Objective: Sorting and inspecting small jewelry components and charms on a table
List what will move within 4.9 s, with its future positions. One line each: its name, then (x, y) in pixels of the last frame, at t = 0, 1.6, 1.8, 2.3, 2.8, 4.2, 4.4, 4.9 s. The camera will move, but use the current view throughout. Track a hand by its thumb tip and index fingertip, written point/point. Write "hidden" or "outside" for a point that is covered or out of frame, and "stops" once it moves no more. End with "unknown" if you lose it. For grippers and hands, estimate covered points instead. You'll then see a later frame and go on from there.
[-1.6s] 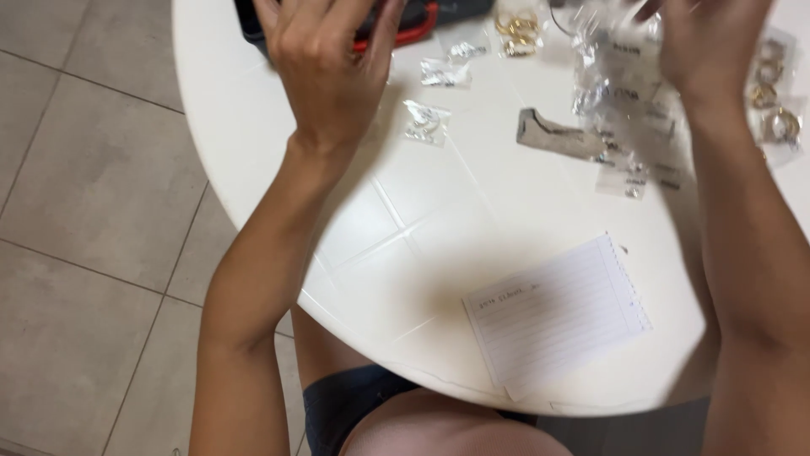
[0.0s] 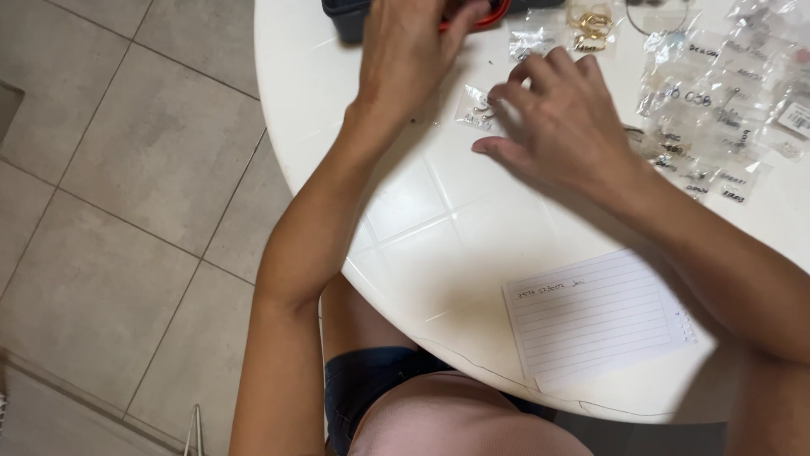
gray polishing cloth: (640, 142) (640, 142) (640, 142) (640, 142) hidden (624, 8) (619, 23) (661, 42)
small clear labeled bag for hook earrings: (478, 109) (563, 86) (568, 83) (537, 92) hidden (542, 148) stops
silver hook earring: hidden hidden hidden hidden (508, 119) hidden hidden (580, 40)
left hand: (495, 14)/(486, 6) (538, 83)/(554, 74) (548, 100)/(516, 92) (518, 98)/(532, 79) (510, 84)/(516, 77) (564, 67)/(530, 28) (561, 62)/(527, 29) (570, 56)/(523, 26)
right hand: (479, 139)/(498, 94) (576, 62)/(567, 63) (581, 55)/(576, 65) (555, 88)/(560, 86) (579, 108)/(580, 102) (575, 53)/(576, 44) (557, 71)/(563, 54) (609, 29)/(614, 17)

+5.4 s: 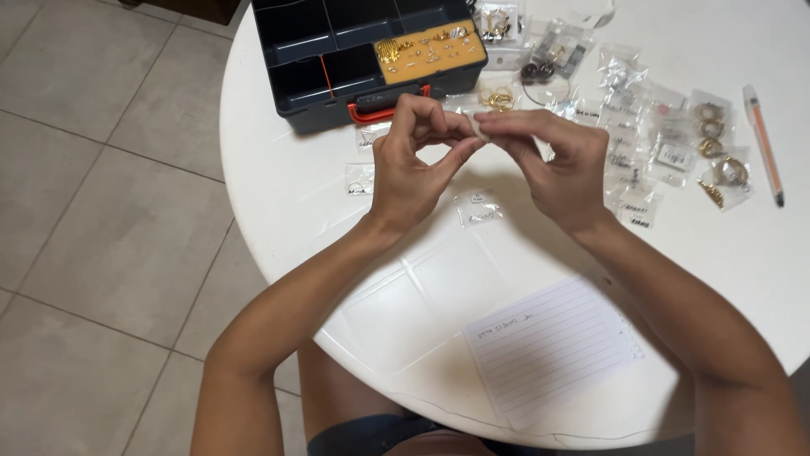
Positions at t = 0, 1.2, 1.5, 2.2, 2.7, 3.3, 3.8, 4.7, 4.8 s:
gray polishing cloth: (478, 125) (526, 153) (535, 126) (474, 128) (468, 131) (522, 157) (512, 157) stops
small clear labeled bag for hook earrings: (478, 209) (478, 209) (478, 209) (478, 209) (478, 209) (478, 209) (478, 209) (504, 139) (498, 132)
silver hook earring: hidden (448, 182) (471, 134) hidden hidden (464, 165) stops
left hand: (480, 141)/(439, 133) (448, 192)/(443, 173) (465, 135)/(465, 138) (479, 141)/(459, 108) (479, 143)/(466, 107) (458, 158)/(462, 161) (466, 139)/(463, 122) (513, 165)/(495, 133) (505, 153)/(482, 133)
right hand: (491, 134)/(485, 129) (513, 133)/(517, 129) (538, 105)/(535, 94) (489, 133)/(484, 126) (488, 131)/(486, 121) (518, 142)/(522, 123) (492, 240)/(484, 198) (506, 125)/(523, 120) (507, 121)/(527, 113)

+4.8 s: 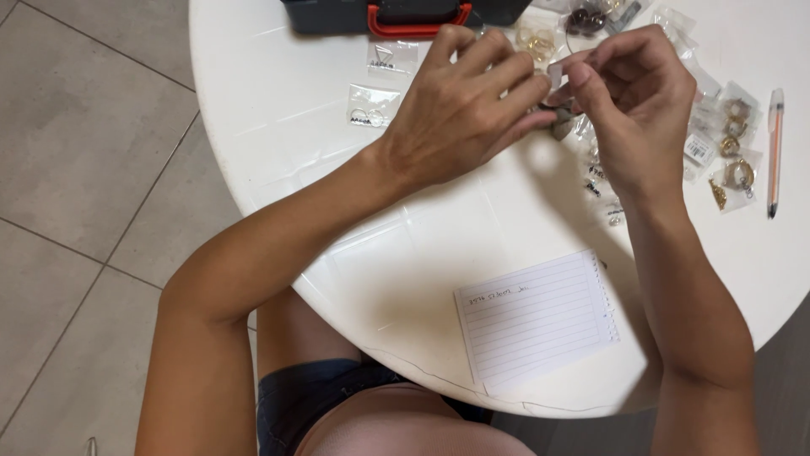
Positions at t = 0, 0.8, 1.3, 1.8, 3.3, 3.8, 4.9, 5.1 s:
small clear labeled bag for hook earrings: (559, 81) (525, 72) hidden hidden (524, 57) (528, 66) (526, 81) (547, 46)
left hand: (561, 108)/(541, 78) (515, 61)/(501, 60) (509, 47)/(522, 38) (490, 40)/(513, 42) (520, 70)/(540, 20) (520, 76)/(544, 20) (486, 60)/(524, 49) (473, 26)/outside
right hand: (565, 70)/(591, 66) (541, 82)/(558, 74) (519, 96)/(519, 91) (488, 127)/(506, 101) (539, 13)/(567, 37) (524, 45)/(547, 29) (539, 49)/(516, 94) (551, 26)/(542, 18)

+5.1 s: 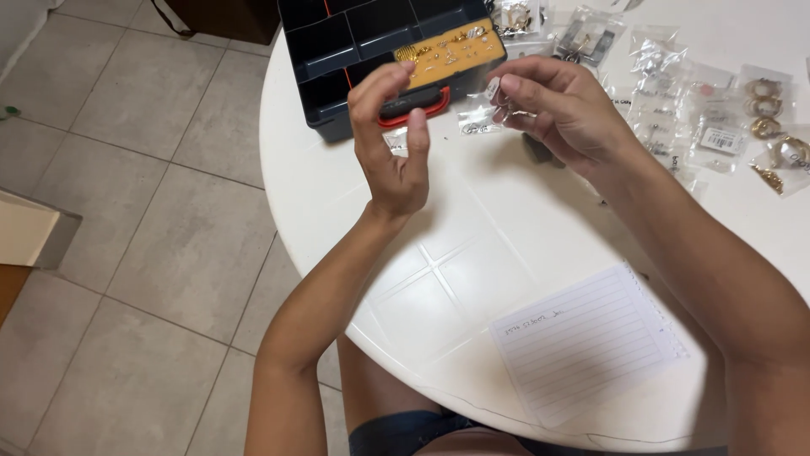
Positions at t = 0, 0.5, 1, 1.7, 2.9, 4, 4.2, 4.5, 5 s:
small clear labeled bag for hook earrings: (502, 101) (480, 108) (559, 59) (485, 137) (489, 123) stops
small clear labeled bag for triangle earrings: (396, 142) (396, 142) (396, 142) (396, 142) (500, 173) (502, 169) (506, 182) (508, 177) (516, 175)
left hand: (419, 114)/(403, 77) (464, 107)/(464, 102) (380, 66)/(377, 70) (373, 120)/(381, 126) (494, 167)/(498, 168) (493, 161)/(496, 154) (506, 173)/(494, 155) (509, 175)/(504, 156) (508, 173)/(506, 152)
right hand: (500, 87)/(493, 83) (480, 103)/(484, 89) (563, 51)/(569, 38) (508, 120)/(508, 115) (520, 173)/(531, 134) (532, 185)/(523, 155) (516, 197)/(514, 184) (516, 197)/(520, 178) (521, 186)/(522, 165)

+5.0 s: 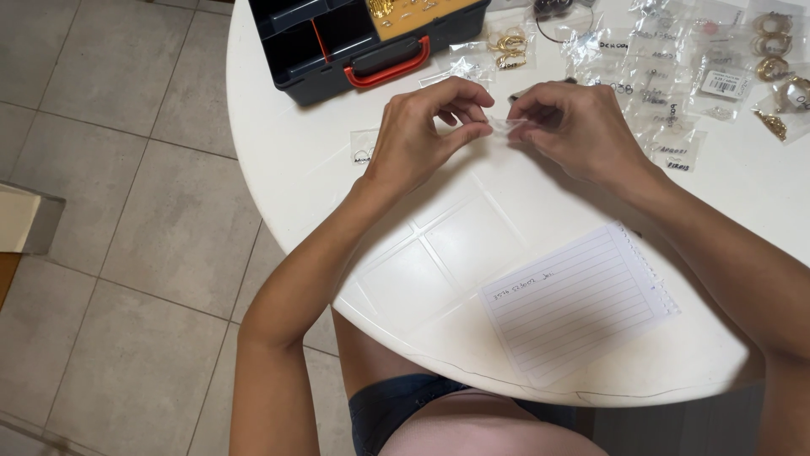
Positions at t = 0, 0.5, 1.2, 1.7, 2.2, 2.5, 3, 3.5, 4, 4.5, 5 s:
gray polishing cloth: (532, 92) (532, 92) (532, 92) (532, 92) (532, 92) (532, 92) (532, 92) (546, 78) (504, 105) (519, 100) (536, 94)
small clear labeled bag for triangle earrings: (500, 128) (492, 127) (498, 127) (503, 120) (458, 136) (459, 144) (461, 160) stops
silver triangle earring: hidden hidden hidden (509, 160) (509, 160) (509, 167) (508, 136) (507, 112) (502, 104) stops
left hand: (492, 127)/(489, 103) (482, 110)/(490, 98) (496, 119)/(496, 113) (493, 114)/(497, 105) (480, 158)/(445, 157) (490, 141)/(473, 137) (509, 141)/(506, 134) (500, 112)/(504, 110) (504, 116)/(505, 111) (493, 98)/(483, 79) (501, 105)/(485, 93)
right hand: (507, 141)/(508, 118) (509, 136)/(508, 123) (511, 134)/(510, 118) (500, 140)/(503, 123) (511, 175)/(517, 149) (516, 169)/(517, 162) (512, 140)/(521, 118) (556, 81)/(565, 70) (513, 111)/(507, 102) (534, 94)/(533, 60) (536, 85)/(531, 80)

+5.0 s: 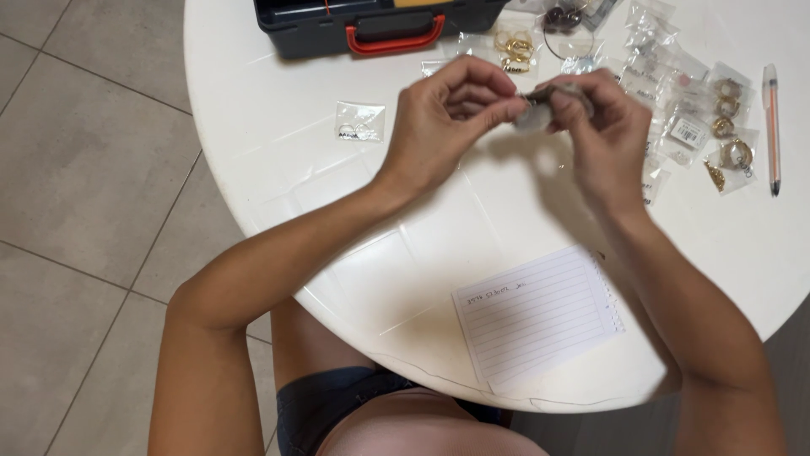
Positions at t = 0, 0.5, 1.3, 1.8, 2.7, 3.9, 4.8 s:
gray polishing cloth: (547, 106) (521, 117) (533, 124) (542, 123) (564, 121) stops
small clear labeled bag for triangle earrings: (460, 158) (460, 158) (450, 157) (492, 78) (514, 138) (496, 125) (530, 126)
silver triangle earring: (526, 104) (505, 123) hidden hidden hidden hidden hidden
left hand: (525, 110)/(510, 94) (510, 125)/(494, 98) (452, 190)/(451, 135) (490, 71)/(479, 60) (520, 108)/(525, 85) (486, 104)/(492, 107) (510, 122)/(524, 128)
right hand: (548, 97)/(542, 90) (508, 128)/(522, 109) (533, 114)/(547, 100) (518, 150)/(526, 133) (506, 149)/(512, 149) (511, 138)/(517, 129) (522, 128)/(525, 118)

